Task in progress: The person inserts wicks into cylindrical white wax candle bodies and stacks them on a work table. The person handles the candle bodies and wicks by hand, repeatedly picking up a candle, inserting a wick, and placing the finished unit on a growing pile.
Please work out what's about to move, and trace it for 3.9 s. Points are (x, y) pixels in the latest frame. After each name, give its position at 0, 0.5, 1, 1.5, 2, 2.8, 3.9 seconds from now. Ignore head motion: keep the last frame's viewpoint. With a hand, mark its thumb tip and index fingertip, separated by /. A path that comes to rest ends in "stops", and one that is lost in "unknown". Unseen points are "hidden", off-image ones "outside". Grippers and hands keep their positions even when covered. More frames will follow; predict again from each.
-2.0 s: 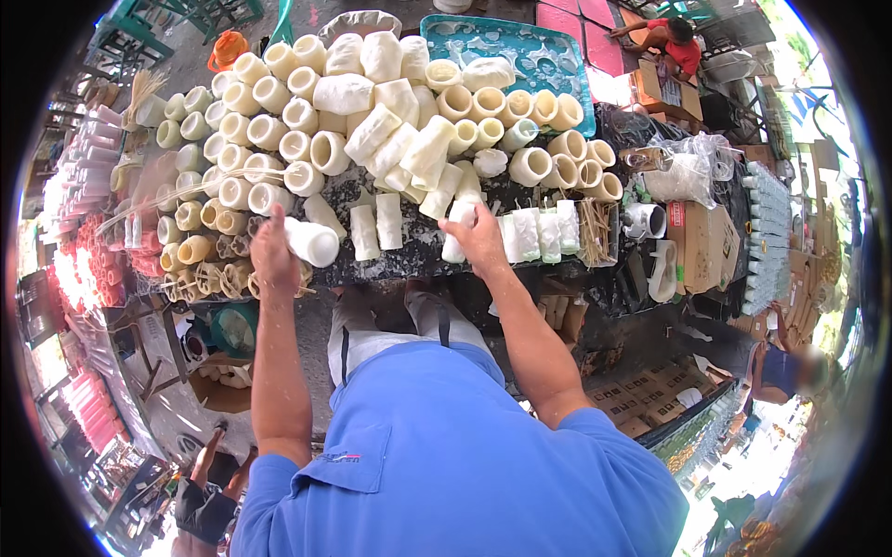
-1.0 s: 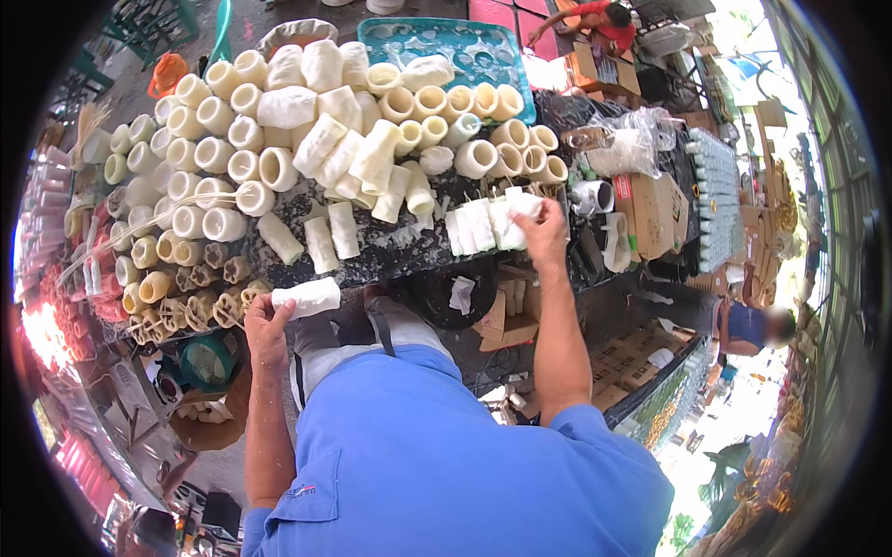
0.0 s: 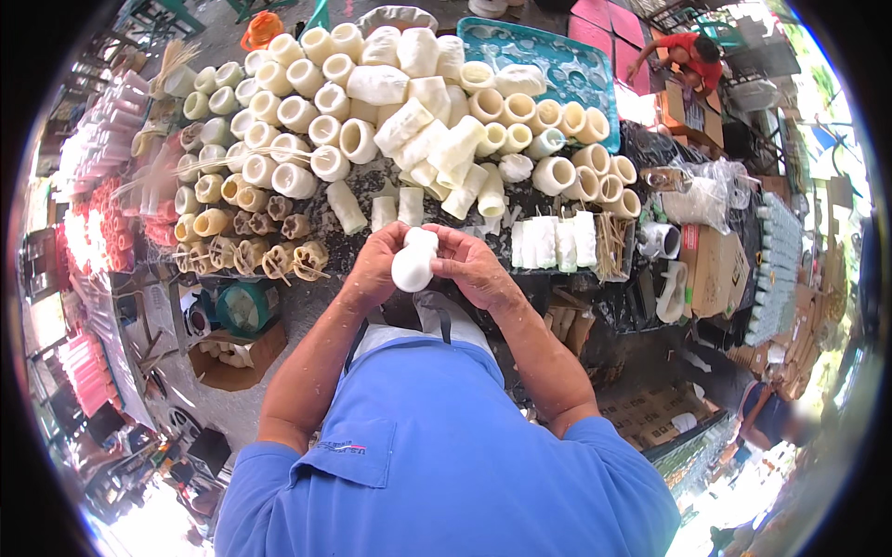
white flexible candle mold: (414, 260) (429, 230) (420, 221) (406, 205) (399, 206) (393, 196) (386, 107)
white flexible candle mold: (383, 213) (383, 213) (383, 213) (383, 213) (383, 213) hidden (390, 249)
left hand: (423, 248)/(423, 238) (415, 238)/(407, 233) (404, 225)/(403, 213) (405, 243)/(410, 230) (402, 249)/(408, 232) (404, 231)/(374, 178) (381, 242)/(384, 242)
right hand: (434, 258)/(421, 229) (438, 221)/(449, 219) (418, 234)/(413, 207) (399, 206)/(419, 184) (393, 206)/(412, 197) (387, 204)/(397, 176) (392, 247)/(395, 238)

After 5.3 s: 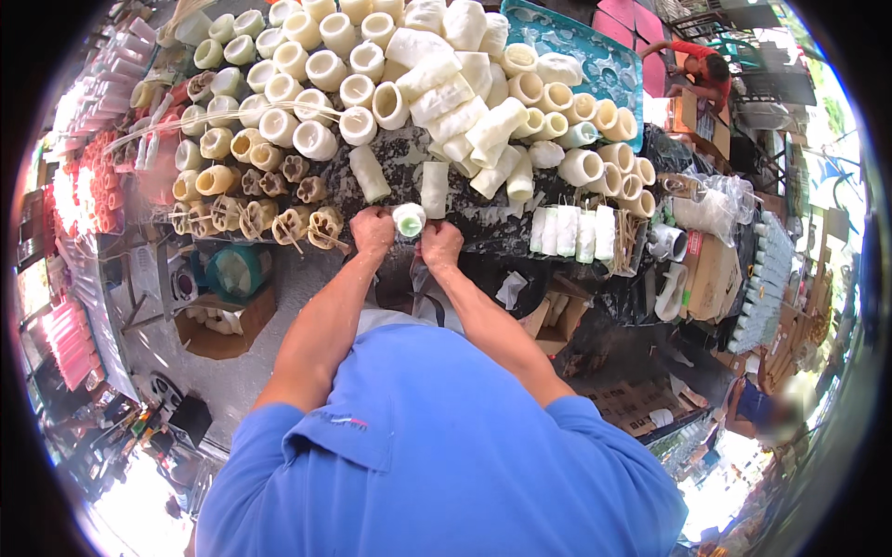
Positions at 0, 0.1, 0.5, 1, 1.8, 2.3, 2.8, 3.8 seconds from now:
white flexible candle mold: (408, 221) (411, 219) (429, 223) (429, 236) (441, 225) (447, 211) (434, 226) (514, 272)
white wax candle: hidden hidden (431, 193) (438, 200) (440, 189) (452, 175) (438, 193) (512, 214)
left hand: (388, 207)/(385, 210) (394, 203)/(388, 207) (424, 254)/(412, 192) (421, 272)/(413, 214) (425, 259)/(419, 222) (428, 234)/(423, 202) (426, 244)/(421, 220) (515, 213)/(510, 214)
right hand: (428, 220)/(423, 231) (426, 219)/(423, 226) (449, 219)/(440, 221) (431, 284)/(444, 212) (431, 262)/(457, 196) (435, 235)/(463, 218) (433, 238)/(452, 219) (511, 270)/(521, 264)

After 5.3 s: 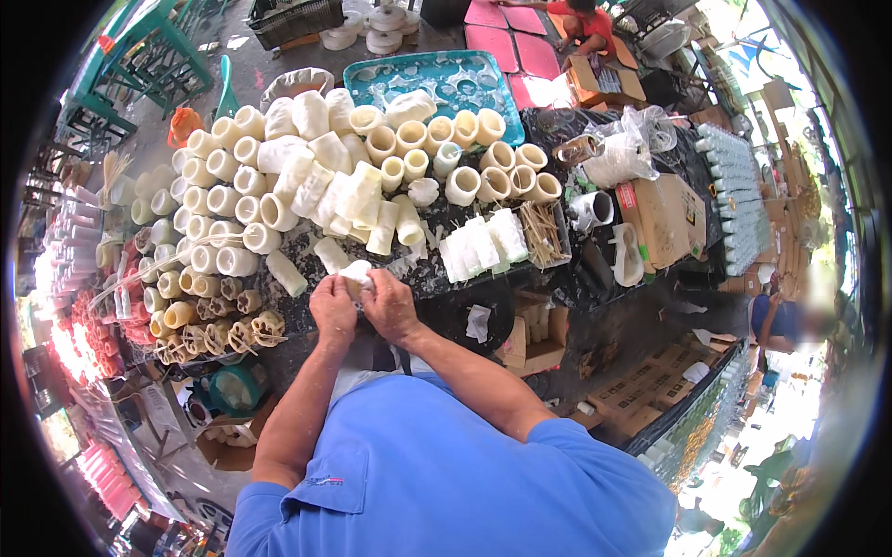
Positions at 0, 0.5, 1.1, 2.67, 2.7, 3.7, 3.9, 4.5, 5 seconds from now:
white flexible candle mold: (357, 276) (340, 283) (335, 283) (319, 286) (321, 279) (328, 270) (332, 263) (312, 183) (301, 126)
left hand: (338, 276)/(342, 277) (312, 258)/(328, 272) (321, 270)/(338, 269) (303, 258)/(322, 267) (303, 256)/(324, 266) (318, 260)/(315, 252) (328, 268)/(325, 260) (319, 277)/(297, 268) (309, 272)/(274, 259)
right hand: (365, 287)/(369, 273) (351, 280)/(350, 276) (325, 279)/(332, 274) (336, 289)/(335, 283) (337, 284)/(338, 279) (328, 269)/(348, 263) (345, 237)/(354, 234) (302, 167)/(306, 130) (303, 164)/(311, 146)

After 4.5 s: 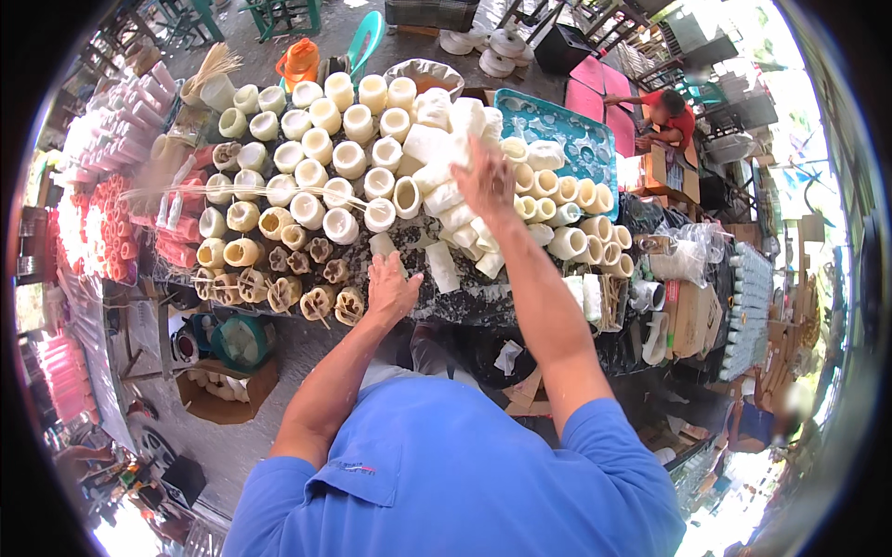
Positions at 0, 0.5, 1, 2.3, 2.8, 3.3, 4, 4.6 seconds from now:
white flexible candle mold: (451, 188) (454, 128) stops
white flexible candle mold: (383, 249) (387, 246) (412, 294) (416, 303) (416, 306) (415, 304) (427, 306) (434, 305)
left hand: (418, 274)/(395, 256) (400, 263)/(366, 236) (412, 288)/(416, 285) (403, 295)/(408, 293) (409, 307)/(412, 305) (395, 298)/(401, 299) (414, 298)/(418, 292) (416, 289)/(425, 287)
right hand: (452, 169)/(470, 137) (456, 166)/(466, 153) (415, 298)/(414, 291) (427, 298)/(423, 304) (428, 308)/(427, 303) (427, 298)/(424, 297) (438, 305)/(431, 308) (438, 295)/(425, 287)

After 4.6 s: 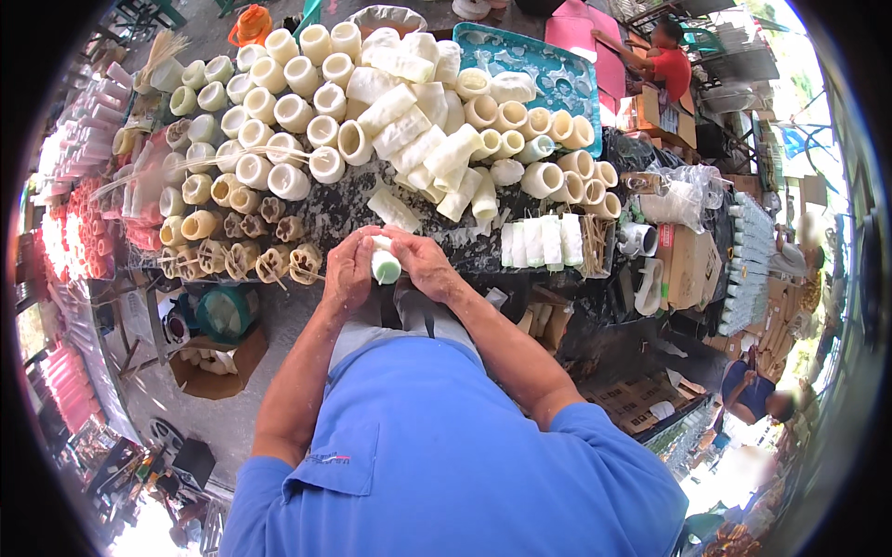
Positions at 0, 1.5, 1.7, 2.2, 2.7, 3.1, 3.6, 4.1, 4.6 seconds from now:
white flexible candle mold: (383, 255) (386, 247) (387, 231) (394, 218) (372, 221) (321, 177) (349, 224) (377, 233) (389, 250)
white wax candle: (386, 269) (392, 273) (388, 262) (404, 233) (412, 238) (415, 271) (570, 234) stops
left hand: (367, 239)/(378, 236) (355, 236)/(369, 231) (366, 240)/(381, 227) (370, 205)/(390, 213) (362, 213)/(367, 215) (317, 172)/(310, 169) (341, 222)/(328, 216) (370, 228)/(357, 225) (384, 232)/(381, 231)
right hand: (390, 243)/(380, 236) (410, 229)/(398, 240) (414, 220)/(407, 230) (427, 209)/(406, 207) (424, 196)/(383, 213) (413, 300)/(388, 259) (554, 239)/(581, 223) (557, 236)/(583, 222) (386, 257)/(384, 225)

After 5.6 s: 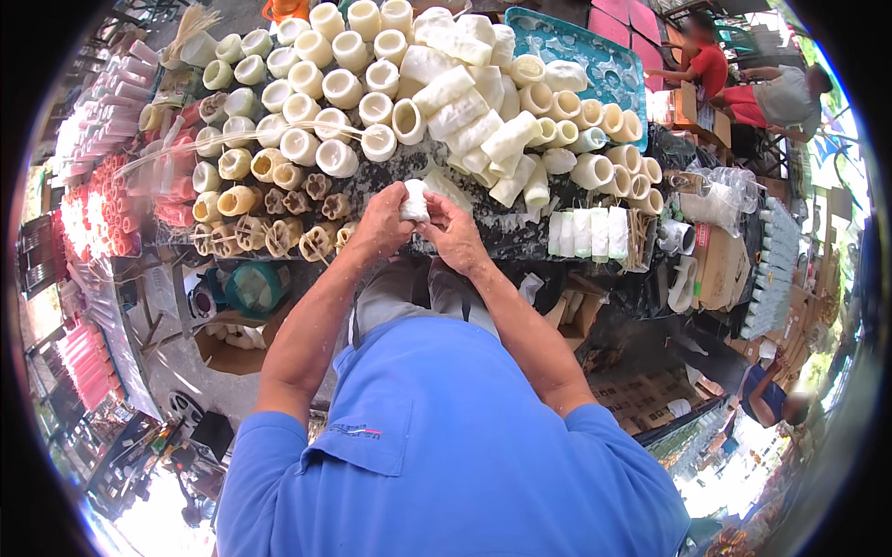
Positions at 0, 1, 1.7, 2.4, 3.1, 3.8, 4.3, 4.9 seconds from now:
white flexible candle mold: (414, 202) (416, 189) (430, 176) (438, 56) (427, 59) stops
white flexible candle mold: (447, 189) hidden hidden (435, 185) (431, 222) stops
left hand: (409, 222)/(403, 204) (384, 161)/(426, 164) (429, 186)/(421, 148) (430, 75)/(430, 46) (438, 238)/(425, 205) (423, 225)/(420, 210) (410, 215)/(412, 210) (407, 211)/(406, 214)
right hand: (417, 226)/(422, 195) (451, 213)/(428, 185) (424, 207)/(431, 176) (438, 207)/(446, 176) (439, 237)/(440, 215) (439, 220)/(435, 219) (434, 210)/(431, 208) (444, 204)/(447, 208)

